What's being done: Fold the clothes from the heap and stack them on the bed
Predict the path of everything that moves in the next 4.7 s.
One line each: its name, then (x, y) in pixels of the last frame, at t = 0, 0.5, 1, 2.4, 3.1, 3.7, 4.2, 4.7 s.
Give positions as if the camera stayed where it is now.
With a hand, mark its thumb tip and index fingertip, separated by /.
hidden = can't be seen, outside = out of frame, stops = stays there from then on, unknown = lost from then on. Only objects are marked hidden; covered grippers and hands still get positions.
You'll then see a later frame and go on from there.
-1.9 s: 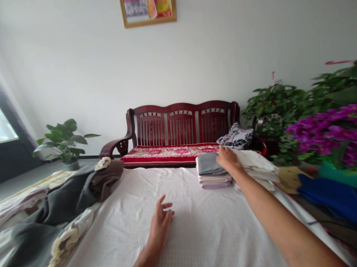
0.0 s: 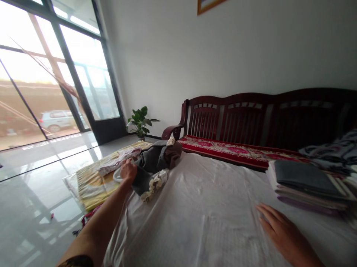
pale pink patterned pants: (117, 161) (117, 161) (117, 161) (201, 194) (227, 230) (232, 233) (235, 203) (233, 211)
light gray garment: (118, 175) (126, 174) (124, 167) (149, 167) stops
left hand: (133, 164)/(132, 159) (128, 165)/(125, 163) (122, 155)/(120, 153) (202, 195)/(202, 199) (208, 202)/(206, 193) (209, 199)/(205, 204) (222, 213)/(221, 224) (230, 227)/(229, 242)

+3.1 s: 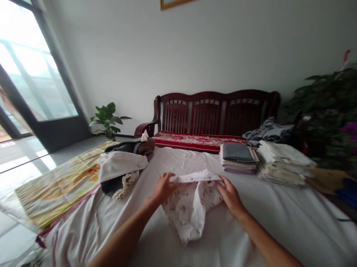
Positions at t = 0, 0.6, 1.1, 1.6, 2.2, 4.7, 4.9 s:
pale pink patterned pants: (192, 202) (194, 202) (195, 178) (195, 185) (232, 199) (215, 201) (214, 200)
left hand: (177, 184)/(176, 178) (176, 181)/(174, 186) (184, 188)/(185, 197) (191, 197)/(191, 208) (206, 169)/(204, 170) (138, 190)/(141, 183) (137, 189)/(141, 181)
right hand: (218, 183)/(217, 174) (221, 185)/(218, 180) (198, 145)/(196, 133) (215, 187)/(218, 190) (247, 192)/(244, 188) (271, 205)/(269, 197) unknown

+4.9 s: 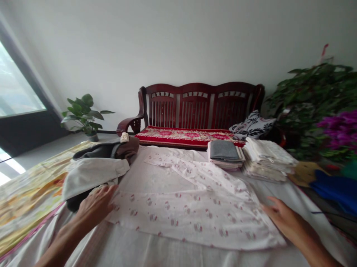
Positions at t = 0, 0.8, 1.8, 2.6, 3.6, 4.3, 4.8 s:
pale pink patterned pants: (201, 208) (201, 208) (200, 196) (195, 191) (207, 196) (197, 190) (194, 195)
left hand: (113, 202)/(119, 190) (134, 212)/(138, 195) (150, 162)/(151, 164) (157, 155)/(156, 153) (207, 203)/(211, 187) (155, 153)/(160, 149) (146, 153)/(146, 152)

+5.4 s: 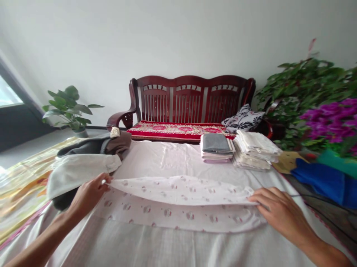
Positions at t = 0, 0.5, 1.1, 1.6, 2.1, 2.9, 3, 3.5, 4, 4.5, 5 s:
pale pink patterned pants: (183, 199) (180, 204) (181, 208) (180, 207) (185, 181) (189, 182) (189, 183) (190, 183) (188, 181) stops
left hand: (107, 184)/(108, 184) (101, 199)/(99, 202) (97, 218)/(107, 209) (102, 207)/(108, 205) (114, 162)/(117, 162) (119, 186)/(130, 178) (121, 182)/(130, 177) (142, 169)/(144, 169) (141, 166)/(141, 169) (148, 169)/(153, 166) (164, 176)/(167, 169)
right hand: (259, 202)/(250, 200) (264, 219)/(256, 218) (269, 228)/(253, 221) (264, 221)/(249, 214) (264, 180)/(257, 176) (265, 200)/(250, 192) (264, 195)/(251, 188) (233, 175)/(231, 174) (233, 171)/(233, 174) (225, 178)/(221, 176) (222, 180)/(215, 177)

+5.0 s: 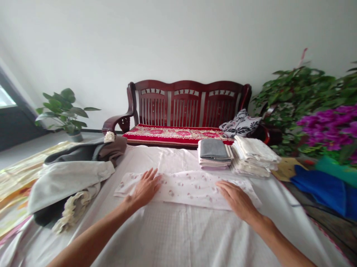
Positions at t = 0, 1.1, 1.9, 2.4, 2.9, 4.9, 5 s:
left hand: (160, 184)/(163, 176) (150, 179)/(152, 170) (125, 177)/(126, 170) (171, 183)/(172, 173) (158, 186)/(158, 174) (117, 183)/(116, 188) (117, 183)/(116, 185)
right hand: (220, 188)/(213, 185) (227, 186)/(225, 175) (227, 185)/(224, 176) (197, 186)/(195, 175) (222, 187)/(223, 176) (228, 188)/(227, 180) (228, 187)/(227, 180)

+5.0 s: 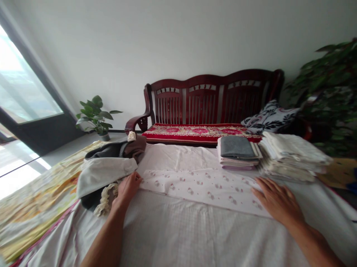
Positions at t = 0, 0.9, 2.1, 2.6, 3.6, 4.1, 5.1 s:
pale pink patterned pants: (204, 188) (205, 186) (206, 187) (206, 187) (206, 187) (205, 187) (219, 187)
left hand: (141, 178)/(140, 180) (147, 174)/(148, 170) (161, 188)/(162, 173) (171, 182)/(172, 173) (143, 178)/(143, 171) (153, 173)/(150, 177) (190, 180)/(194, 175)
right hand: (256, 190)/(255, 182) (221, 208)/(221, 210) (221, 205)/(222, 210) (226, 197)/(222, 199) (256, 190)/(253, 179) (250, 189)/(241, 181) (227, 180)/(222, 173)

